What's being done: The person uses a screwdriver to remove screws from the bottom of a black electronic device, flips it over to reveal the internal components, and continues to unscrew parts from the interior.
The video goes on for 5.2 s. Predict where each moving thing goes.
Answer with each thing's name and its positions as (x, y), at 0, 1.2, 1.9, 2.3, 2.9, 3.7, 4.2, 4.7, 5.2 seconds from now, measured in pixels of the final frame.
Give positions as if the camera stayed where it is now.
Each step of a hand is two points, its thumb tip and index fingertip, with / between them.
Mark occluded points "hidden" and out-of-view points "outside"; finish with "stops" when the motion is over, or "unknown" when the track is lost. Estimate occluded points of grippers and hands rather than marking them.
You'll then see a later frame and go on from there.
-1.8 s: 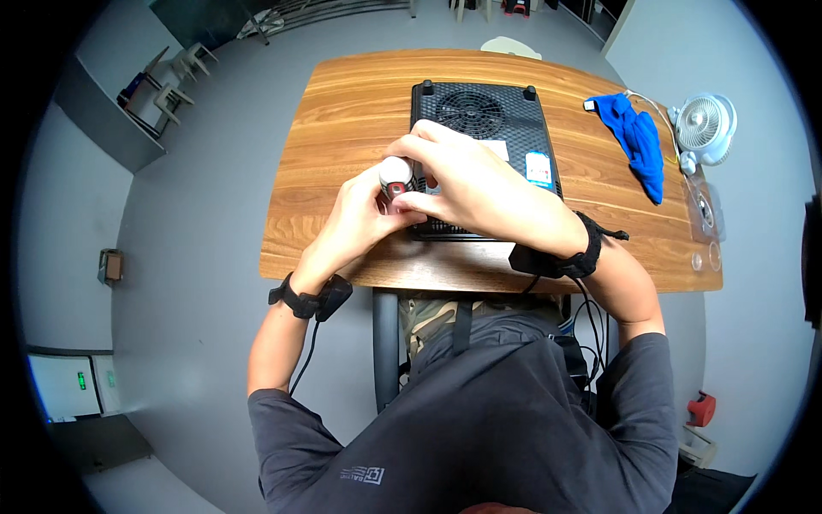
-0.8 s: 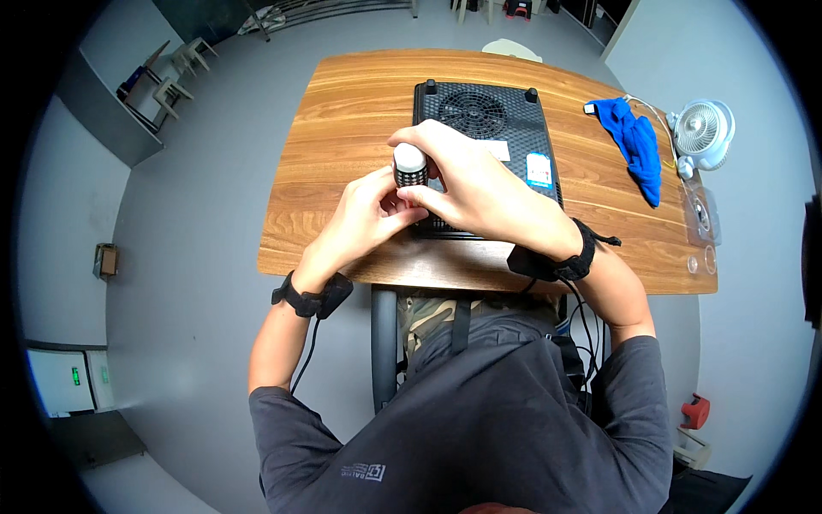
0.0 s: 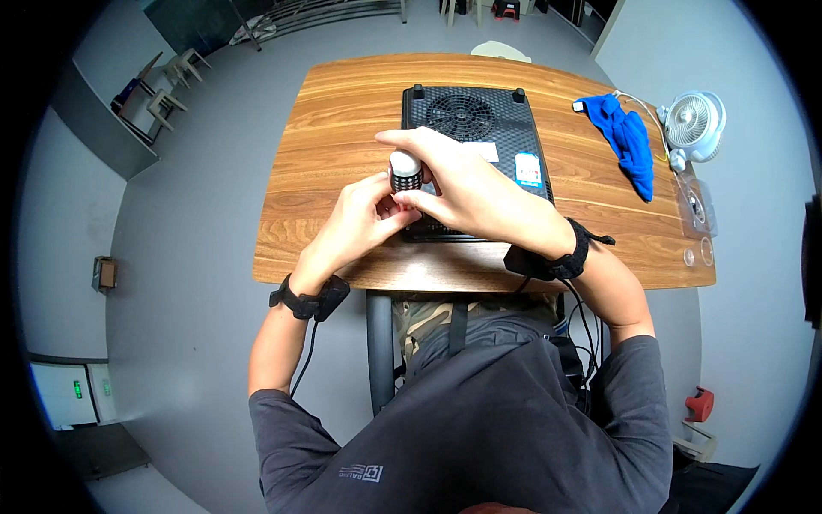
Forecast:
red and black screwdriver with white cap: (406, 179) (392, 178) (384, 182) (382, 184) (379, 188) (384, 191) (386, 186) (405, 175) (424, 169)
left hand: (414, 213)/(404, 200) (404, 209)/(395, 192) (402, 209)/(392, 190) (401, 212)/(393, 192) (400, 211)/(389, 195) (402, 220)/(394, 201) (399, 215)/(392, 196) (396, 235)/(393, 223) (403, 232)/(400, 228)
right hand: (403, 197)/(390, 146) (398, 194)/(384, 146) (392, 196)/(377, 149) (390, 199)/(375, 153) (388, 201)/(372, 155) (392, 210)/(369, 154) (390, 208)/(378, 154) (399, 199)/(393, 142) (414, 191)/(412, 132)

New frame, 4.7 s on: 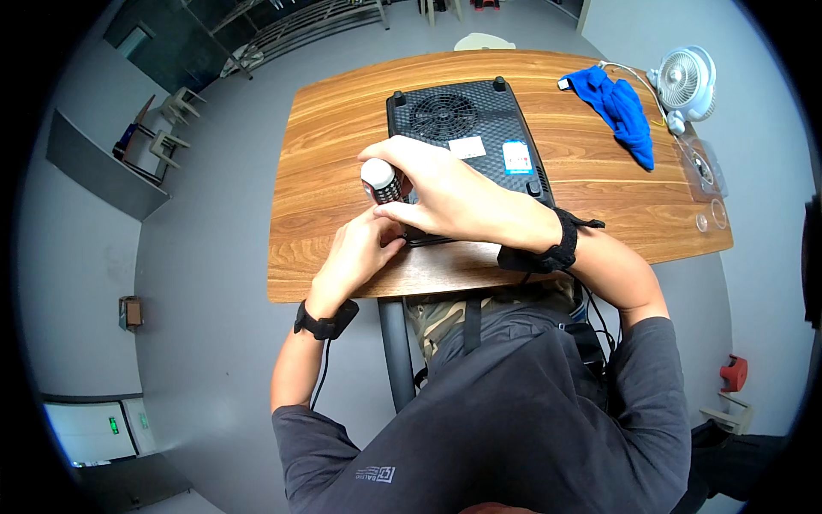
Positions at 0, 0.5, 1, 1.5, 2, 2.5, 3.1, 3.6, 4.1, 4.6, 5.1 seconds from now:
red and black screwdriver with white cap: (384, 186) (401, 177) (399, 181) (400, 185) (402, 185) (442, 99) (513, 33) (506, 24) (465, 21) (425, 26) (381, 50)
left hand: (396, 243)/(392, 232) (403, 240)/(398, 235) (371, 226)/(366, 221) (339, 235)/(337, 235) (337, 239)/(334, 238) (355, 197)/(354, 186) (468, 81)/(468, 63) (435, 135)/(426, 103) (437, 136)/(426, 107) (439, 148)/(435, 110) (446, 151)/(437, 112)
right hand: (383, 210)/(367, 157) (396, 200)/(383, 144) (393, 204)/(379, 148) (394, 208)/(381, 152) (396, 209)/(382, 150) (435, 110)/(434, 60) (501, 41)/(510, 15) (499, 29)/(505, 11) (460, 30)/(462, 8) (423, 39)/(419, 13) (383, 64)/(374, 40)

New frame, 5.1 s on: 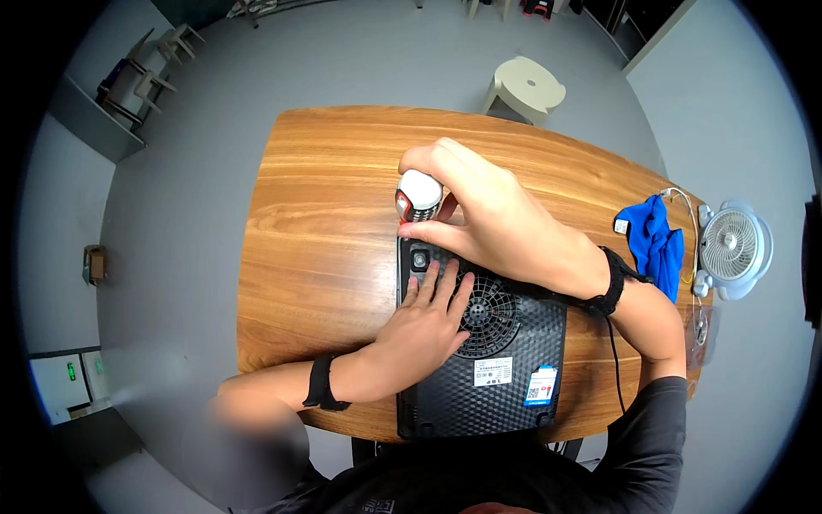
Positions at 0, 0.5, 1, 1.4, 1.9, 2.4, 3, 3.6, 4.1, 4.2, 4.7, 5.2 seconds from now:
red and black screwdriver with white cap: (416, 203) (407, 205) (418, 198) (415, 199) (416, 198) (413, 203) (420, 195) (414, 208) (410, 201) (411, 198) (420, 190) (422, 186)
left hand: (463, 334)/(468, 275) (464, 332)/(465, 276) (460, 329)/(464, 275) (459, 327)/(463, 275) (399, 241)/(398, 212) (424, 220)/(407, 197) (424, 220)/(404, 198) (420, 226)/(406, 208) (417, 226)/(405, 202) (417, 225)/(407, 199) (420, 217)/(409, 194) (417, 212)/(401, 189)
right hand: (413, 232)/(409, 176) (401, 235)/(396, 178) (397, 221)/(411, 168) (398, 218)/(416, 173) (388, 204)/(441, 183) (415, 224)/(412, 191) (410, 222)/(420, 185) (407, 227)/(412, 202) (401, 228)/(403, 179) (399, 224)/(404, 173) (404, 213)/(417, 171) (411, 211)/(413, 167)

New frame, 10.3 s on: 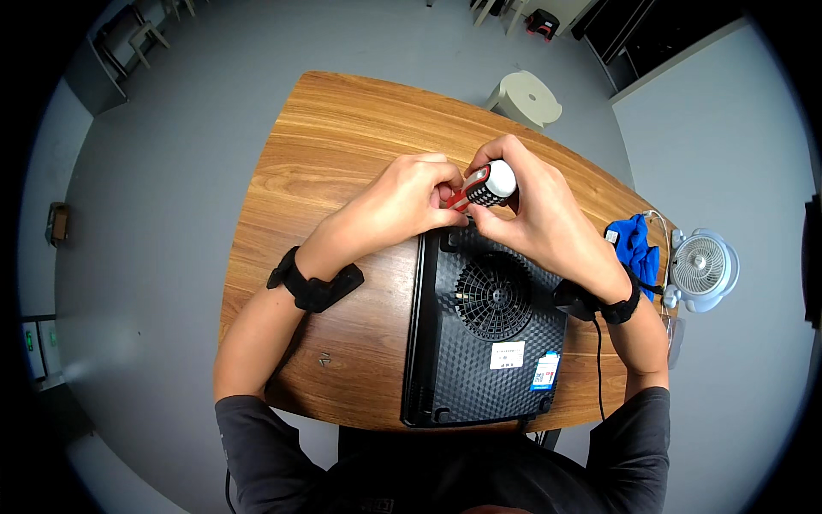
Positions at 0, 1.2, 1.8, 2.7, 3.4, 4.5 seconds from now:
red and black screwdriver with white cap: (482, 188) (476, 197) (470, 194) (477, 189) (472, 203) (482, 194)
left hand: (455, 212)/(450, 193) (431, 194)/(435, 201) (434, 186)/(435, 204) (432, 200)/(429, 203) (442, 211)/(441, 207) (445, 220)/(440, 206)
right hand: (477, 208)/(482, 167) (466, 221)/(474, 175) (464, 215)/(469, 178) (460, 207)/(490, 175) (466, 229)/(484, 187) (484, 209)/(487, 170)

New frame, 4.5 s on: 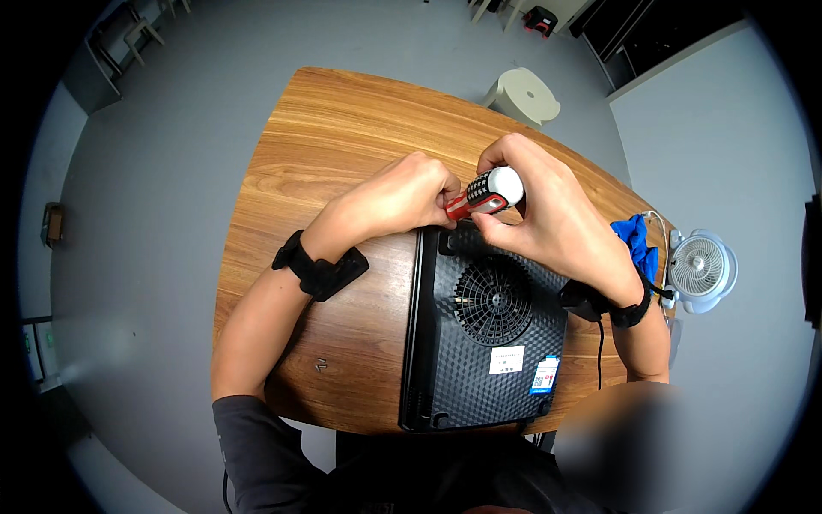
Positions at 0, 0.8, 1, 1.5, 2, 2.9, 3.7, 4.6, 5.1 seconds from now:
red and black screwdriver with white cap: (484, 195) (479, 196) (484, 194) (479, 196) (485, 187) (481, 184) (494, 187) (343, 266) (348, 266)
left hand: (445, 222)/(440, 207) (447, 220)/(442, 206) (449, 222)/(444, 207) (460, 223)/(446, 203) (472, 222)/(453, 197) (461, 218)/(449, 195) (477, 219)/(459, 192) (345, 250)/(353, 242) (353, 248)/(358, 241)
right hand: (487, 212)/(491, 171) (477, 213)/(488, 172) (476, 216)/(486, 174) (464, 215)/(487, 168) (479, 204)/(491, 164) (476, 205)/(486, 160) (485, 217)/(500, 173) (552, 305)/(571, 269) (545, 249)/(563, 228)

